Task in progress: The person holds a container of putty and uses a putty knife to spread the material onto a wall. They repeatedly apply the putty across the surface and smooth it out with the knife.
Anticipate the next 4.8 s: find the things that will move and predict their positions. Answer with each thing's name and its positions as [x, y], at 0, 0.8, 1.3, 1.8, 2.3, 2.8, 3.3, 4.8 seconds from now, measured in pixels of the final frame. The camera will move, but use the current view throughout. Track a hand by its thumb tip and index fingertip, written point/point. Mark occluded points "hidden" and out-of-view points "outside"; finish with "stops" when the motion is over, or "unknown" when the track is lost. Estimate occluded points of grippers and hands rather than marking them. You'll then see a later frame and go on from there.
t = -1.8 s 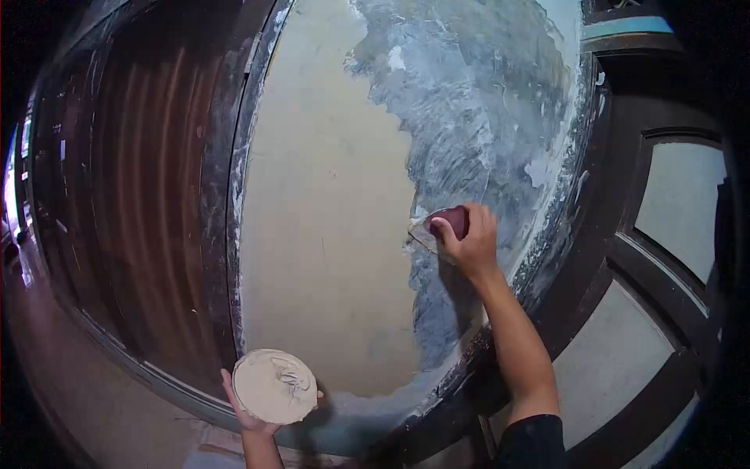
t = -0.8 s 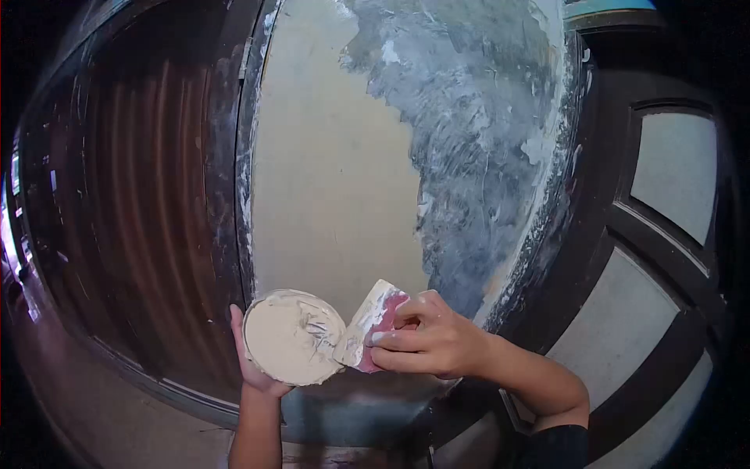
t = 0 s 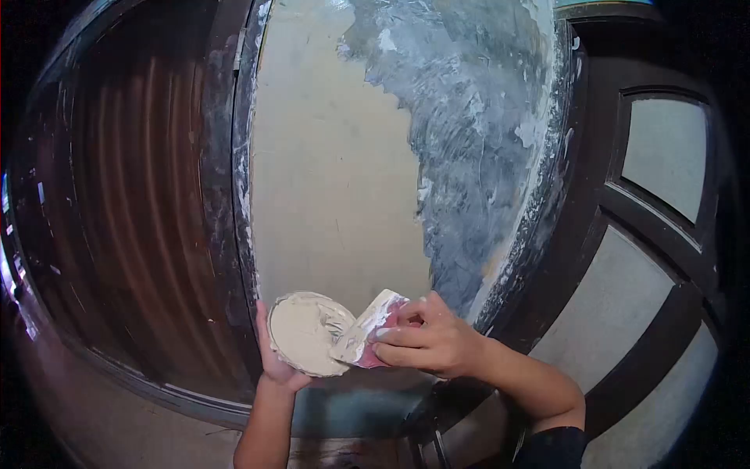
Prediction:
round container of cream putty: [312, 334] [370, 346] [359, 342] [356, 344] [360, 345] [352, 354] [346, 354] [305, 342]
red putty knife: [374, 331] [454, 225] [445, 231] [437, 223] [451, 197] [440, 236] [432, 220] [373, 330]
left hand: [255, 302]/[319, 294] [305, 322]/[378, 305] [295, 326]/[362, 302] [293, 330]/[355, 305] [301, 329]/[363, 307] [287, 344]/[347, 315] [282, 345]/[343, 317] [239, 312]/[307, 298]
right hand: [397, 360]/[377, 351] [461, 228]/[465, 214] [445, 225]/[453, 211] [436, 224]/[446, 212] [445, 200]/[456, 192] [435, 228]/[445, 215] [428, 218]/[440, 205] [390, 360]/[366, 354]

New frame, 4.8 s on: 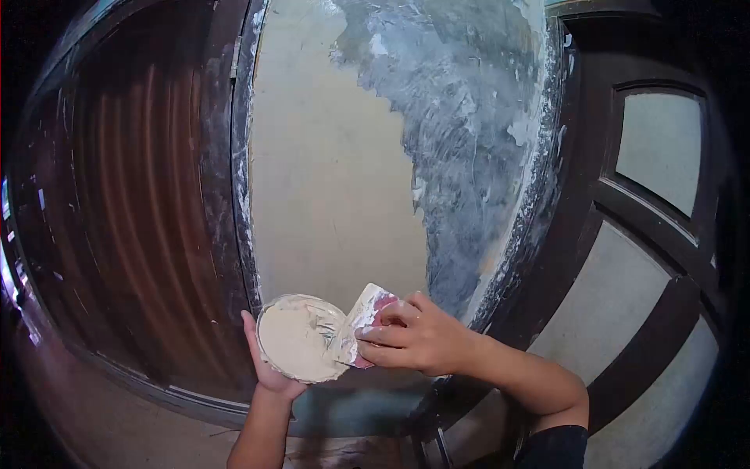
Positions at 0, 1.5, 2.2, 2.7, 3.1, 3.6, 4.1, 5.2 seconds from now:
round container of cream putty: [304, 339] [325, 340] [344, 333] [343, 337] [338, 340] [335, 341] [321, 344] [307, 355]
red putty knife: [368, 326] [434, 204] [427, 214] [438, 169] [442, 173] [425, 232] [432, 167] [357, 318]
left hand: [241, 311]/[305, 296] [260, 326]/[327, 303] [282, 328]/[340, 298] [282, 332]/[337, 304] [276, 335]/[332, 307] [269, 333]/[331, 303] [255, 336]/[315, 304] [235, 327]/[298, 308]
right hand: [385, 356]/[361, 349] [429, 201]/[442, 184] [423, 209]/[434, 189] [425, 176]/[442, 162] [433, 177]/[449, 163] [420, 219]/[432, 200] [424, 172]/[442, 157] [364, 351]/[347, 344]

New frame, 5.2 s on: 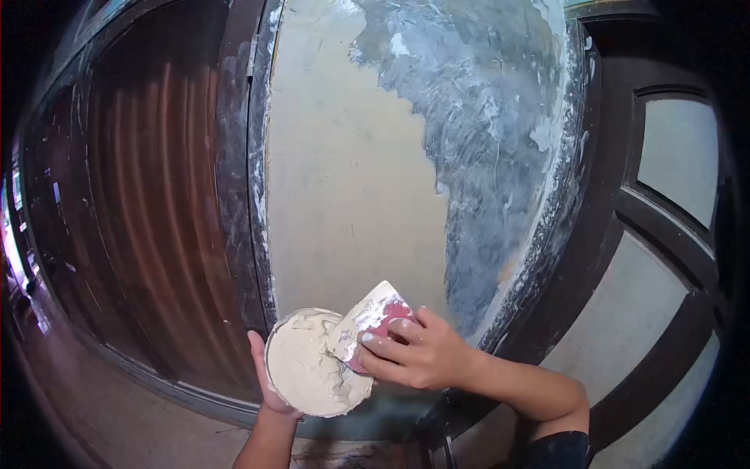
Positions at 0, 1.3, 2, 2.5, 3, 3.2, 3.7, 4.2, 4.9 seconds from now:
round container of cream putty: [319, 362] [324, 353] [343, 343] [344, 343] [338, 347] [336, 347] [327, 356] [330, 361] [328, 384]
red putty knife: [373, 327] [464, 180] [454, 162] [467, 141] [447, 185] [459, 141] [450, 214] [449, 182] [389, 353]
left hand: [245, 331]/[312, 315] [257, 332]/[330, 312] [277, 333]/[335, 303] [276, 336]/[339, 304] [271, 339]/[329, 306] [267, 340]/[327, 308] [260, 348]/[318, 314] [264, 351]/[327, 323] [271, 366]/[316, 348]
right hand: [379, 361]/[362, 354] [458, 169]/[475, 155] [447, 155]/[464, 138] [455, 138]/[474, 126] [439, 173]/[458, 158] [446, 141]/[468, 131] [445, 200]/[462, 182] [443, 193]/[463, 180] [383, 333]/[389, 331]

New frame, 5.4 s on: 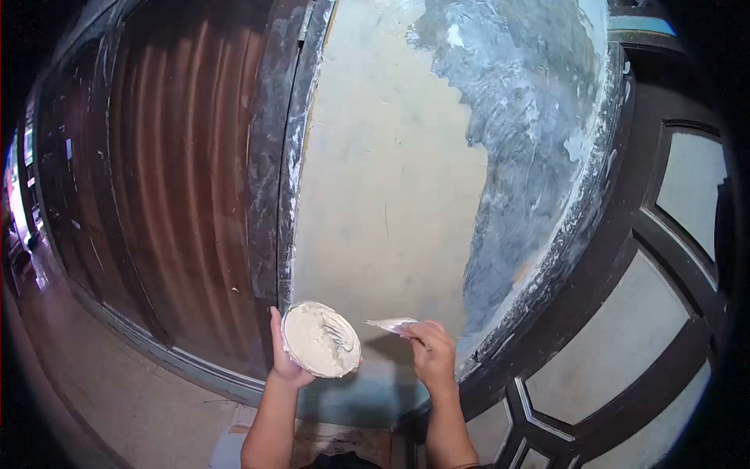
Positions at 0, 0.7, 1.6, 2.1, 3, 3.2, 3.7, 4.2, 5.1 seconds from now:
round container of cream putty: [320, 340] [323, 340] [343, 387] [296, 381] [280, 431] [281, 437] [254, 436] [268, 431] [265, 425]
red putty knife: [396, 326] [378, 340] [384, 337] [465, 364] [384, 356] [358, 359] [334, 344] [337, 345] [340, 341]
left hand: [270, 308]/[334, 310] [288, 301]/[337, 311] [302, 346]/[341, 351] [253, 357]/[298, 352] [233, 422]/[262, 404] [231, 428]/[258, 407] [208, 431]/[231, 412] [222, 427]/[244, 408] [221, 420]/[245, 400]
right hand: [411, 335]/[407, 326] [374, 371]/[360, 363] [394, 364]/[384, 359] [475, 365]/[476, 364] [388, 354]/[391, 348] [364, 354]/[366, 348] [341, 350]/[341, 347] [344, 349]/[343, 346] [343, 342]/[343, 339]

